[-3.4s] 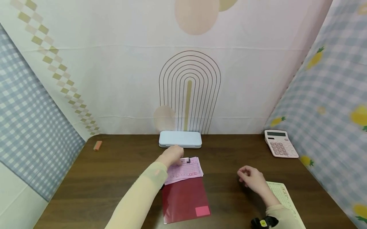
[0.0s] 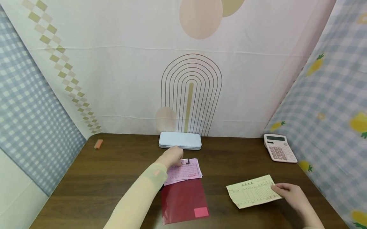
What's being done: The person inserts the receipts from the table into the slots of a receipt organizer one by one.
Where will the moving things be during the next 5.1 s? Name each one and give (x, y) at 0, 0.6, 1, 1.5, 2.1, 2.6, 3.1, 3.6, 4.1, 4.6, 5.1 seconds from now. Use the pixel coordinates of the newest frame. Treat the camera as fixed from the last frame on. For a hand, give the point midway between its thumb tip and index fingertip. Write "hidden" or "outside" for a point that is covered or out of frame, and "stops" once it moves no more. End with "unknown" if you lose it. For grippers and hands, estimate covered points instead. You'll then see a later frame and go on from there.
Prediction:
pale yellow paper receipt: (254, 191) (238, 187) (225, 185) (211, 182) (195, 179) (188, 178) (183, 177) (182, 176) stops
right hand: (273, 185) (257, 181) (244, 178) (227, 175) (213, 173) (206, 173) (200, 172) (199, 171) stops

